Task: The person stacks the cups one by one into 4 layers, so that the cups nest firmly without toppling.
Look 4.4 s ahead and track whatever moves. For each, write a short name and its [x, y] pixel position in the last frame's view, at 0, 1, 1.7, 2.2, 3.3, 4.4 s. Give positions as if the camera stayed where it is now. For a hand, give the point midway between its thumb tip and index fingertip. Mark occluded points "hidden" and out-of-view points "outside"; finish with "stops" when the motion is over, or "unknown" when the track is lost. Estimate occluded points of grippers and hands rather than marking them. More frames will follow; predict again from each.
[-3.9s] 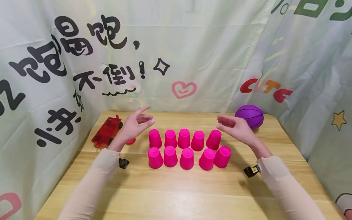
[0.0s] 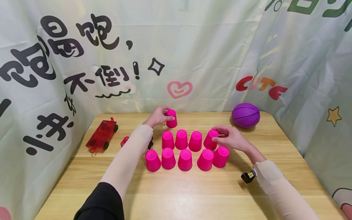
pink plastic cup: [211, 139] [210, 132] [197, 117] [190, 115] [183, 119] [183, 118]
left hand: [176, 114] [169, 112] [166, 125] [168, 132] [172, 138] [169, 134]
right hand: [216, 135] [214, 127] [200, 113] [192, 110] [184, 115] [194, 121]

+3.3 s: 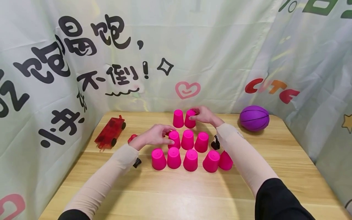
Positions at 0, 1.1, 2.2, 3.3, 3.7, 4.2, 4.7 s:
pink plastic cup: [174, 139] [172, 137] [166, 118] stops
pink plastic cup: [202, 142] [202, 142] [202, 142] [202, 142] [202, 143] [204, 133] [206, 123]
left hand: [178, 138] [176, 134] [169, 114] [170, 116] [170, 115] [164, 109] [166, 118]
right hand: [191, 115] [201, 122] [207, 138] [206, 139] [206, 139] [208, 129] [209, 119]

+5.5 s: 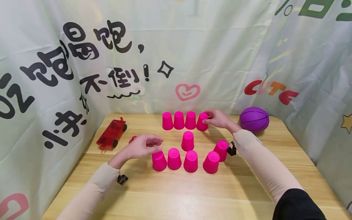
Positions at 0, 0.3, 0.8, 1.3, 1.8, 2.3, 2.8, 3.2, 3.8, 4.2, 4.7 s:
pink plastic cup: [159, 161] [159, 161] [159, 161] [159, 160] [159, 158] [159, 130] [165, 111] [169, 106] stops
pink plastic cup: [221, 150] [221, 150] [221, 150] [221, 150] [221, 150] [221, 150] [221, 150] [221, 150] [222, 150] [221, 148] [217, 144]
left hand: [165, 146] [163, 150] [162, 154] [161, 156] [161, 155] [163, 126] [169, 106] [173, 101] [175, 102] [175, 103] [171, 101]
right hand: [206, 118] [207, 117] [207, 116] [209, 115] [217, 123] [223, 138] [224, 144] [225, 146] [225, 146] [225, 146] [224, 142]

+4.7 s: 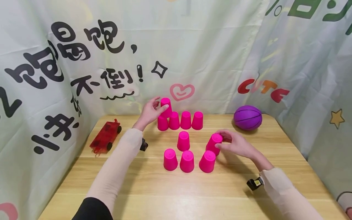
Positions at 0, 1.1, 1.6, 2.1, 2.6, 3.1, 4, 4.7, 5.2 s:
pink plastic cup: [215, 144] [200, 110] [195, 107] stops
pink plastic cup: [171, 159] [171, 159] [171, 159] [171, 159] [171, 159] [171, 159] [169, 132] [178, 110] [181, 107]
left hand: [166, 101] [168, 129] [171, 142] [174, 149] [175, 154] [174, 156] [174, 128] [182, 105] [185, 103]
right hand: [219, 140] [203, 105] [198, 103] [197, 102] [198, 102] [198, 102] [206, 110] [208, 129] [211, 141]

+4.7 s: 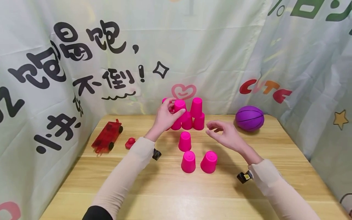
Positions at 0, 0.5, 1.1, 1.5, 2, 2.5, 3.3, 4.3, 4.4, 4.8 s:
pink plastic cup: [209, 162] [209, 162] [209, 162] [209, 162] [209, 162] [209, 162] [209, 147] [200, 100] [199, 98] [197, 94]
left hand: [183, 105] [186, 103] [188, 102] [187, 101] [186, 101] [186, 100] [183, 117] [187, 136] [187, 136] [189, 138]
right hand: [210, 130] [213, 142] [213, 154] [212, 156] [211, 157] [212, 160] [212, 145] [204, 97] [203, 95] [200, 90]

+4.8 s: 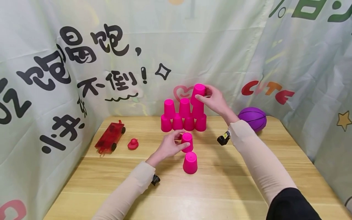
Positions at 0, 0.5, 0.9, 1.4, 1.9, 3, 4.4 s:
pink plastic cup: [187, 142] [187, 142] [187, 142] [187, 142] [187, 142] [176, 116] [178, 92]
left hand: [191, 139] [191, 140] [191, 140] [191, 141] [191, 141] [180, 113] [181, 88]
right hand: [201, 91] [198, 88] [196, 88] [196, 88] [196, 88] [206, 105] [190, 155]

